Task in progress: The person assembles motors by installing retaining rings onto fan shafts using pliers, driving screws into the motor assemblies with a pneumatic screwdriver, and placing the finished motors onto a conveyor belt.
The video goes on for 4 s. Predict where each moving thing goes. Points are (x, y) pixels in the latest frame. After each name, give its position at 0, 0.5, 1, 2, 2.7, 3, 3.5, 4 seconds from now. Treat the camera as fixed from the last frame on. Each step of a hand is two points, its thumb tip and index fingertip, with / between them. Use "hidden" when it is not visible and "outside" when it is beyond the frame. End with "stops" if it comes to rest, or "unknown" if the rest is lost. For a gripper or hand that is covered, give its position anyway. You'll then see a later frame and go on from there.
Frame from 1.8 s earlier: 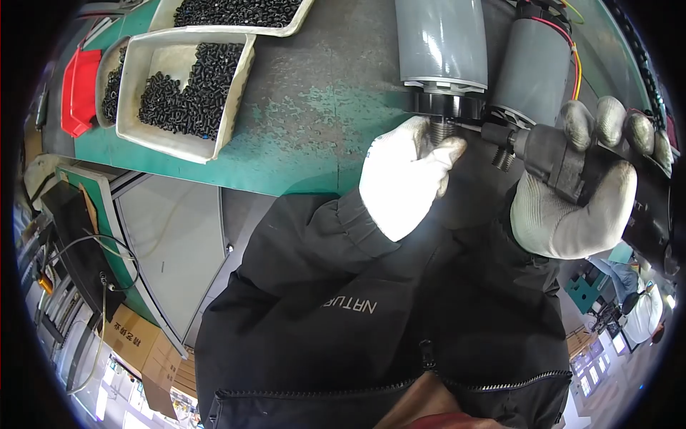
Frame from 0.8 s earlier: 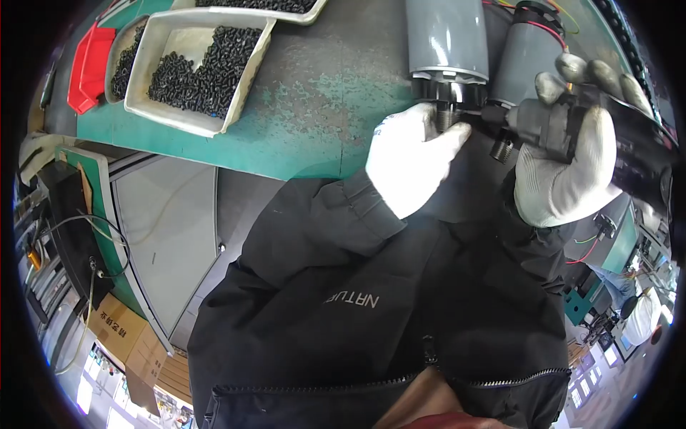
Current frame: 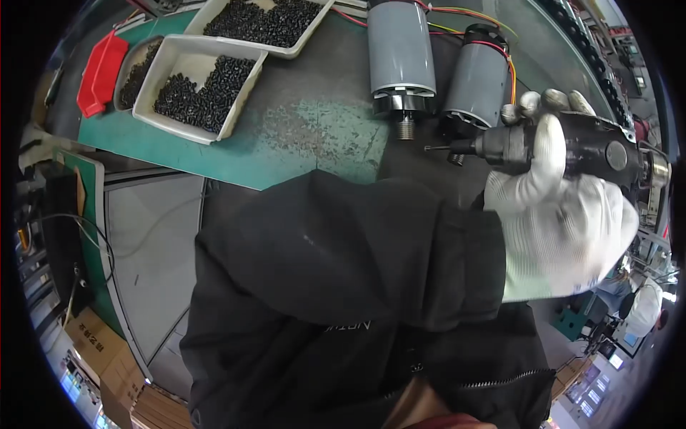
black pneumatic screwdriver: (557, 147) (530, 101) (501, 97) (508, 101) (575, 147) (575, 166) (584, 174) (589, 158)
left hand: (576, 180)/(573, 181) (393, 125)/(408, 128) (398, 121)/(412, 131) (399, 122)/(410, 132) (387, 136)/(384, 113) (314, 67)/(304, 59) (278, 5)/outside (403, 104)/(430, 102)
right hand: (547, 123)/(568, 72) (550, 99)/(566, 51) (515, 97)/(527, 33) (502, 90)/(498, 48) (598, 139)/(595, 113) (593, 155)/(591, 131) (599, 167)/(600, 142) (619, 169)/(623, 126)

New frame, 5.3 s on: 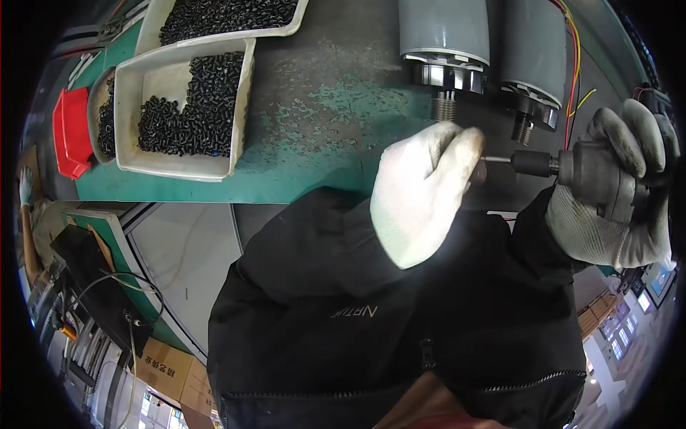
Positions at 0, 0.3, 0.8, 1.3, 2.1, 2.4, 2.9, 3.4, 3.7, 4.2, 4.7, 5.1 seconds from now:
black pneumatic screwdriver: (622, 182) (622, 183) (616, 165) (602, 131) (659, 159) (638, 147) hidden hidden hidden hidden hidden hidden
gray motor with black fan: (444, 27) (444, 27) (444, 27) (443, 28) (440, 11) stops
blue-handled pliers: hidden hidden hidden hidden (595, 158) (595, 158) hidden hidden hidden (609, 155) (605, 159) (611, 160)
small black screw: hidden (482, 158) (490, 123) hidden hidden hidden hidden hidden hidden hidden hidden hidden
left hand: (476, 129)/(469, 170) (477, 124)/(474, 177) (431, 106)/(457, 134) (437, 99)/(446, 111) (471, 120)/(447, 112) (463, 126)/(435, 108) (83, 147)/(89, 150) (111, 90)/(103, 94) (100, 94)/(92, 92) (93, 106)/(93, 104) (94, 108)/(96, 94) (82, 103)/(78, 97)

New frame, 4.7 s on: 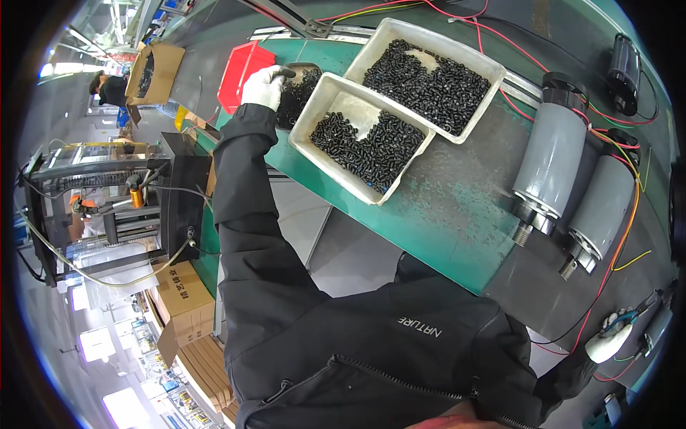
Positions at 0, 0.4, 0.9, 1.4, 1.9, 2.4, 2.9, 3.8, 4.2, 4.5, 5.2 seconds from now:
gray motor with black fan: (551, 156) (551, 156) (551, 156) (551, 156) (548, 157) (545, 159) (556, 269) (522, 309) (523, 301) (633, 322) hidden
blue-handled pliers: (630, 315) (634, 317) (613, 286) (613, 277) (645, 244) (658, 275) (638, 305) (668, 241) (652, 252) stops
small retaining ring: hidden hidden (600, 256) (590, 244) (591, 259) (590, 276) (589, 293) hidden hidden hidden hidden
left hand: (281, 80)/(287, 70) (278, 70)/(275, 62) (597, 242)/(607, 212) (584, 241)/(596, 206) (627, 175)/(617, 154) (581, 111)/(574, 81) (535, 358)/(587, 300) (505, 389)/(557, 350) (518, 384)/(579, 342) unknown
right hand: (630, 326)/(630, 308) (628, 326)/(630, 310) (617, 304)/(640, 257) (619, 303)/(643, 255) (639, 257)/(655, 221) (642, 290)/(652, 261) (632, 366)/(655, 304) unknown

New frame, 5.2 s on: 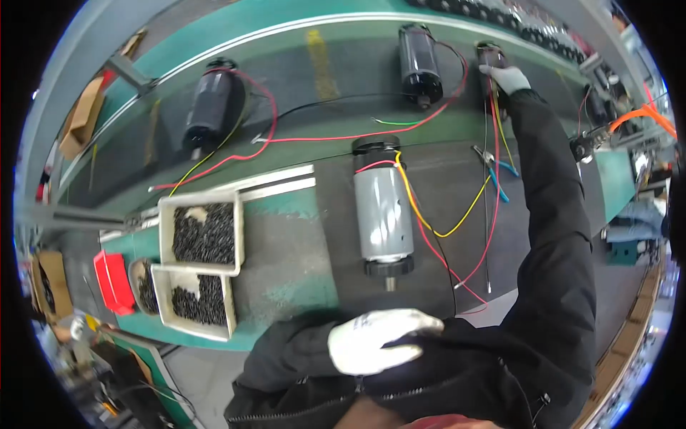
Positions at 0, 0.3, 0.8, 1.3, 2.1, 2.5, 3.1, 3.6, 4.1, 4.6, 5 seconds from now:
black pneumatic screwdriver: (590, 143) (590, 143) (590, 143) (590, 143) (576, 148) (559, 149) (531, 247) (527, 255) (533, 264) (523, 276) (520, 262)
gray motor with black fan: (493, 70) (495, 77) (490, 74) (505, 82) hidden hidden hidden hidden hidden hidden hidden
left hand: (416, 353)/(439, 324) (417, 325)/(440, 296) (414, 316)/(438, 285) (408, 313)/(431, 283) (361, 302)/(375, 290) (388, 284)/(394, 274) (163, 307)/(159, 303) (172, 241)/(165, 232) (177, 220)/(175, 213) (172, 222)/(173, 206) (173, 225)/(174, 209)
right hand: (483, 68)/(500, 78) (508, 101)/(520, 110) (497, 102)/(493, 112) (517, 111)/(509, 111) (602, 153)/(601, 142) (544, 154)/(537, 134) (560, 234)/(547, 221) (540, 258)/(538, 221) (544, 262)/(542, 224) (543, 280)/(545, 236) (551, 262)/(556, 215)

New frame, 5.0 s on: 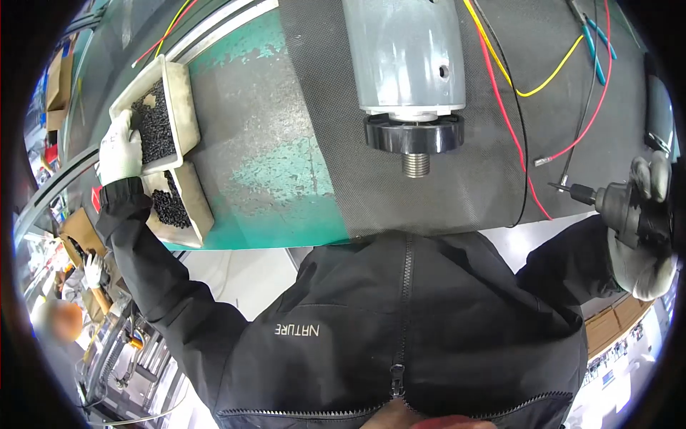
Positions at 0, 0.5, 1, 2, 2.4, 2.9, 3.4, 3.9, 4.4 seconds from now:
black pneumatic screwdriver: (641, 217) (632, 196) (610, 286) (597, 241) (597, 223) (575, 216) (534, 238) (543, 261) (510, 259)
gray motor with black fan: (407, 54) (407, 54) (407, 54) (405, 80) (404, 82) (408, 80) (410, 59) stops
small black screw: hidden hidden hidden (482, 198) (483, 187) (446, 169) hidden hidden hidden
left hand: (131, 130)/(128, 112) (124, 137)/(125, 128) (395, 232)/(427, 205) (395, 176)/(423, 167) (385, 177)/(421, 160) (408, 178)/(423, 162) (415, 177)/(428, 164) stops

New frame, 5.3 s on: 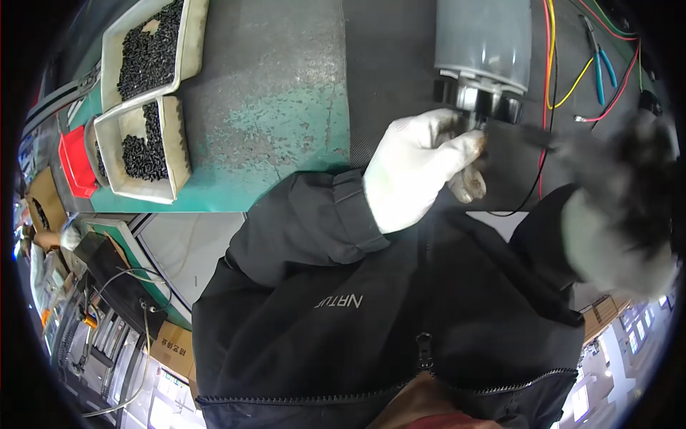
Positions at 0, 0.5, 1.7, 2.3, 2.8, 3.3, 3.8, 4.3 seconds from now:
black pneumatic screwdriver: (616, 177) (654, 178) hidden hidden hidden hidden hidden hidden
gray motor with black fan: (482, 41) (480, 10) stops
blue-handled pliers: (598, 54) (598, 54) (627, 71) (637, 76) (638, 80) (630, 79) (651, 110) (672, 224)
left hand: (477, 138)/(481, 138) (475, 153)/(452, 123) (86, 146)/(84, 145) (88, 135)/(83, 135) (80, 149)/(76, 147) (75, 155)/(72, 154) (78, 151)/(78, 143) (658, 129)/(639, 95)

